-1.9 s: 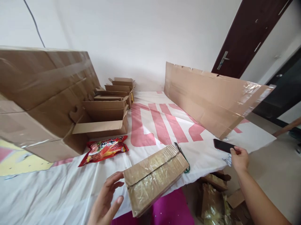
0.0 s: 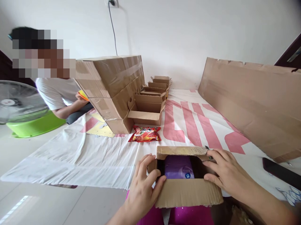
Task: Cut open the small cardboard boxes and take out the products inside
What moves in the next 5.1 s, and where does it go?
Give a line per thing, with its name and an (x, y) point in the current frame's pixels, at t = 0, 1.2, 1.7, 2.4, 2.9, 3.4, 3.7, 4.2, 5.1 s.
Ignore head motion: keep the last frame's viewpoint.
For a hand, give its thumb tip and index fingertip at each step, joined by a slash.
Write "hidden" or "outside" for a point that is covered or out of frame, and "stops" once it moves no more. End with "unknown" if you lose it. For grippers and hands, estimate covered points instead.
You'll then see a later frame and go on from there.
small cardboard box with slit tape: (184, 177) (184, 172) (160, 150) (167, 160) (169, 158) (167, 159) (165, 160) stops
purple tissue pack: (179, 168) (175, 166) (209, 144) (197, 181) stops
left hand: (159, 174)/(160, 175) (161, 176)/(162, 179) (135, 145)/(138, 149) (154, 190)/(156, 159) (149, 154)/(150, 149) (149, 154)/(150, 150) (149, 155)/(150, 151) (145, 155)/(151, 152) (145, 163)/(151, 162)
right hand: (205, 170)/(202, 164) (183, 157)/(185, 164) (223, 145)/(222, 146) (192, 161)/(190, 160) (190, 153)/(192, 155) (186, 157)/(184, 151) (171, 161)/(167, 155) (162, 155)/(159, 154) (177, 147)/(175, 147)

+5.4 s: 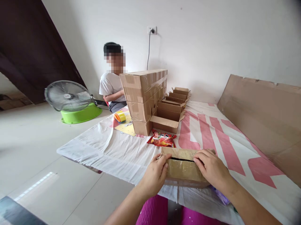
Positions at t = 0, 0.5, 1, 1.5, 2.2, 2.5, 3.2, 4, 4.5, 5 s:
right hand: (195, 157)/(194, 161) (194, 159)/(190, 159) (190, 155)/(189, 160) (190, 153)/(190, 157) (188, 154)/(189, 157) (189, 153)/(188, 156) (187, 153)/(187, 157) (189, 152)/(188, 154) (192, 149)/(190, 152) (191, 149)/(191, 153)

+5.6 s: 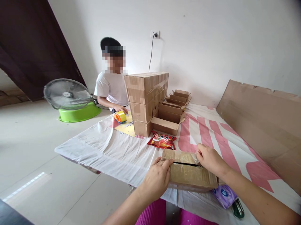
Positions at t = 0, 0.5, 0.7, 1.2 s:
right hand: (200, 151)/(200, 155) (205, 154)/(204, 156) (208, 155)/(207, 157) (210, 156)/(209, 158)

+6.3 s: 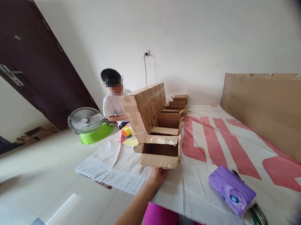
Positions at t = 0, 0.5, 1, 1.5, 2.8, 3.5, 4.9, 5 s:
purple tissue pack: (231, 190) (231, 190) (236, 187) (218, 133) (196, 175) stops
left hand: (164, 169)/(165, 168) (195, 188)/(196, 177) (222, 196)/(213, 169) (222, 155)/(210, 136) (167, 145)/(167, 142) (164, 185)/(168, 183) (162, 171)/(160, 165) (162, 170)/(159, 164)

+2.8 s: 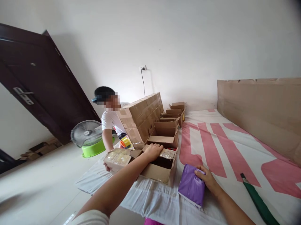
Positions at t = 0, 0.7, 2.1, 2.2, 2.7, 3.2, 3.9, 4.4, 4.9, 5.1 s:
small cardboard box with slit tape: (159, 164) (154, 165) (155, 163) (155, 163) (159, 158) (163, 150) (164, 141) stops
purple tissue pack: (192, 184) (191, 184) (191, 185) (191, 185) (190, 185) (190, 185) (190, 186) (187, 179) (169, 162) (161, 155)
left hand: (162, 154)/(163, 150) (155, 196)/(159, 193) (159, 181)/(157, 175) (158, 181)/(155, 175) (162, 176)/(155, 166) (168, 167)/(159, 154) (171, 158)/(166, 148) (184, 188)/(184, 170) (165, 170)/(172, 162) (157, 160)/(162, 154)
right hand: (195, 171)/(194, 170) (194, 170)/(193, 171) (193, 170)/(192, 172) (193, 170)/(192, 172) (193, 170)/(192, 172) (193, 170)/(192, 172) (193, 170)/(192, 171) (192, 171)/(190, 170) (190, 175)/(190, 174) (189, 176)/(190, 176)

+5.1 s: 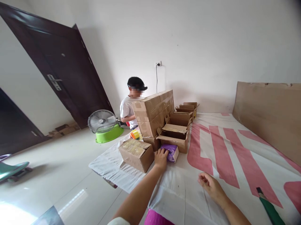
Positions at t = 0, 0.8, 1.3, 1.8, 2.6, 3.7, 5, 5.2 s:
small taped cardboard box: (136, 154) (137, 155) (151, 166) (203, 194) (196, 191) (199, 196) (205, 191) (206, 192)
green utility knife: (269, 207) (269, 207) (269, 207) (269, 207) (225, 176) (201, 185) (249, 193) (259, 194)
left hand: (164, 157)/(170, 151) (126, 141)/(123, 140) (132, 161)/(131, 168) (176, 180)/(177, 182) (172, 185)/(174, 178) (173, 185)/(175, 179) (182, 184)/(186, 183) (185, 193)/(188, 193)
right hand: (198, 179)/(198, 179) (198, 180)/(198, 180) (197, 178)/(194, 174) (248, 217)/(235, 199) (233, 184)/(227, 171) (214, 191)/(202, 183) unknown

